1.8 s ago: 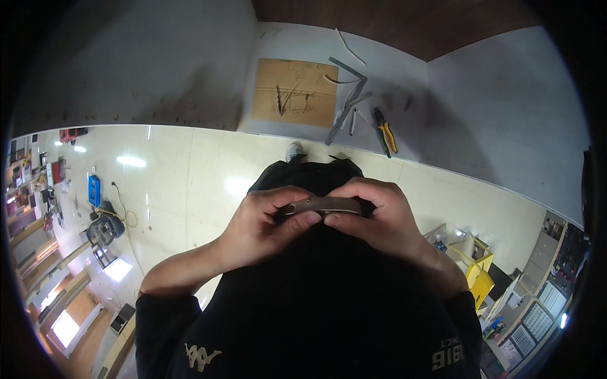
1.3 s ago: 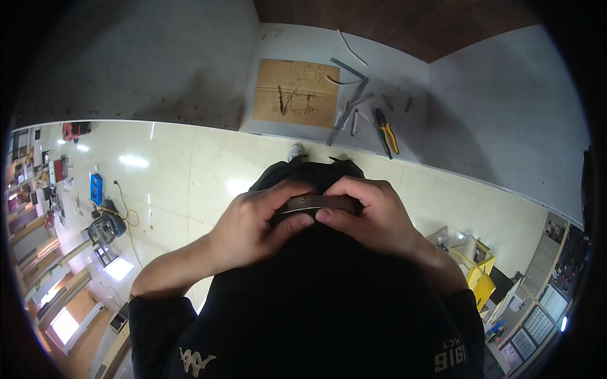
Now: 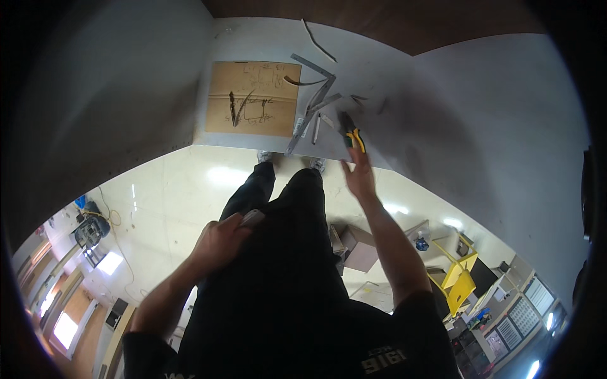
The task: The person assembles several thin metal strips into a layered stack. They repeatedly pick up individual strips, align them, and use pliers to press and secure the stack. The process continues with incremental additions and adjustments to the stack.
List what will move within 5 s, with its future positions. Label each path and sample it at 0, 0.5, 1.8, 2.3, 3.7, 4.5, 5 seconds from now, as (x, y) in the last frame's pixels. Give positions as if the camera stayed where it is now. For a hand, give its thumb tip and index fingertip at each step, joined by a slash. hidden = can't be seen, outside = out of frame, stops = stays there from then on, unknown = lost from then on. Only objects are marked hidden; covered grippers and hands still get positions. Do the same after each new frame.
folded bundle of thin strips: (250, 219) (278, 198) (252, 313) (257, 321) (242, 315) stops
yellow and green pliers: (352, 134) (363, 131) (311, 241) (306, 252) (311, 262) (312, 261) (304, 257)
left hand: (249, 231)/(239, 228) (283, 209)/(267, 201) (246, 320)/(216, 303) (247, 324)/(225, 303) (238, 325)/(220, 300) (242, 329)/(219, 301) (242, 325)/(220, 293)
right hand: (338, 163)/(349, 147) (354, 152)/(360, 144) (303, 252)/(293, 210) (284, 264)/(285, 238) (294, 275)/(297, 265) (300, 277)/(292, 265) (287, 272)/(291, 263)

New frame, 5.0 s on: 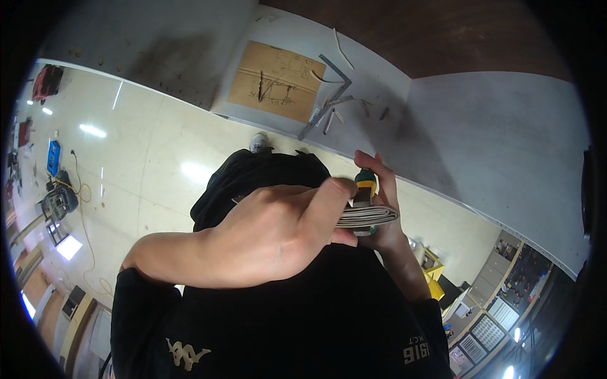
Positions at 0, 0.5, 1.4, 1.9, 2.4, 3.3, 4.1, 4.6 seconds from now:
folded bundle of thin strips: (358, 217) (364, 224) (330, 150) (356, 161) (348, 174) (217, 232) (85, 218) (49, 162)
yellow and green pliers: (364, 194) (367, 200) (357, 151) (358, 133) (370, 142) stops
left hand: (339, 242)/(339, 190) (343, 246)/(333, 210) (337, 160)/(325, 158) (352, 172)/(350, 158) (345, 180)/(340, 176) (206, 242)/(197, 248) (92, 228)/(89, 232) (48, 169)/(46, 171)
right hand: (340, 216)/(353, 201) (339, 217)/(348, 201) (354, 172)/(355, 160) (355, 149)/(360, 141) (355, 175)/(348, 177) (216, 236)/(226, 232) (78, 224)/(81, 215) (53, 162)/(49, 155)

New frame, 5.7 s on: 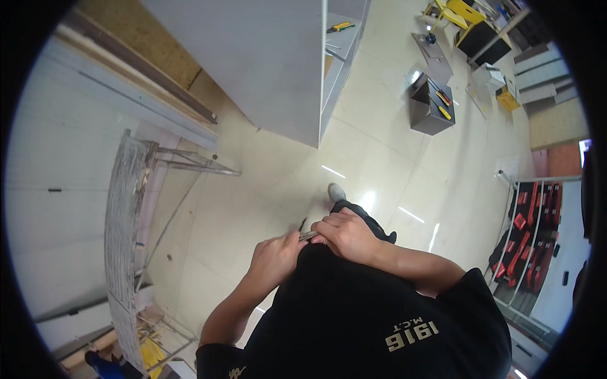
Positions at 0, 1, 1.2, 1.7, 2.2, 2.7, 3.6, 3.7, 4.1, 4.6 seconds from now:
folded bundle of thin strips: (307, 236) (298, 164) (255, 146) (227, 157) (225, 174) (250, 185) (257, 191) (251, 184) (248, 179) (248, 175)
left hand: (305, 244)/(294, 244) (284, 162)/(283, 165) (240, 154)/(235, 138) (222, 169)/(223, 161) (222, 181)/(219, 177) (235, 192)/(231, 187) (245, 197)/(242, 191) (240, 192)/(238, 186) (240, 193)/(239, 184) (242, 171)/(254, 184)
right hand: (316, 241)/(320, 233) (311, 158)/(310, 154) (265, 145)/(267, 137) (221, 162)/(230, 154) (222, 180)/(227, 170) (259, 189)/(265, 179) (261, 199)/(265, 185) (261, 192)/(265, 180) (244, 184)/(248, 171) (251, 172)/(256, 162)

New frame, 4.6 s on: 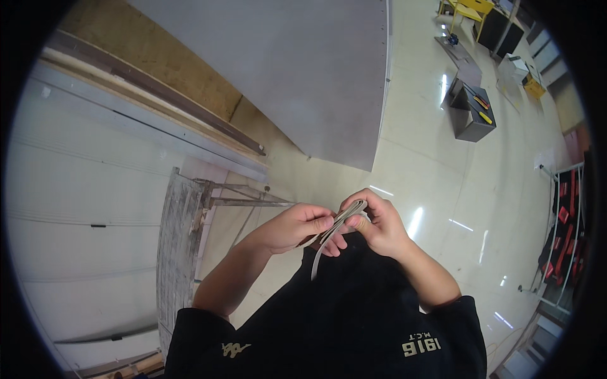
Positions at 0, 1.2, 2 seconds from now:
folded bundle of thin strips: (338, 222) (358, 227) (343, 227)
left hand: (331, 218)/(343, 229) (348, 236)/(340, 228) (329, 244)/(335, 241)
right hand: (344, 220)/(346, 208) (355, 232)/(358, 218) (352, 219)/(351, 215)

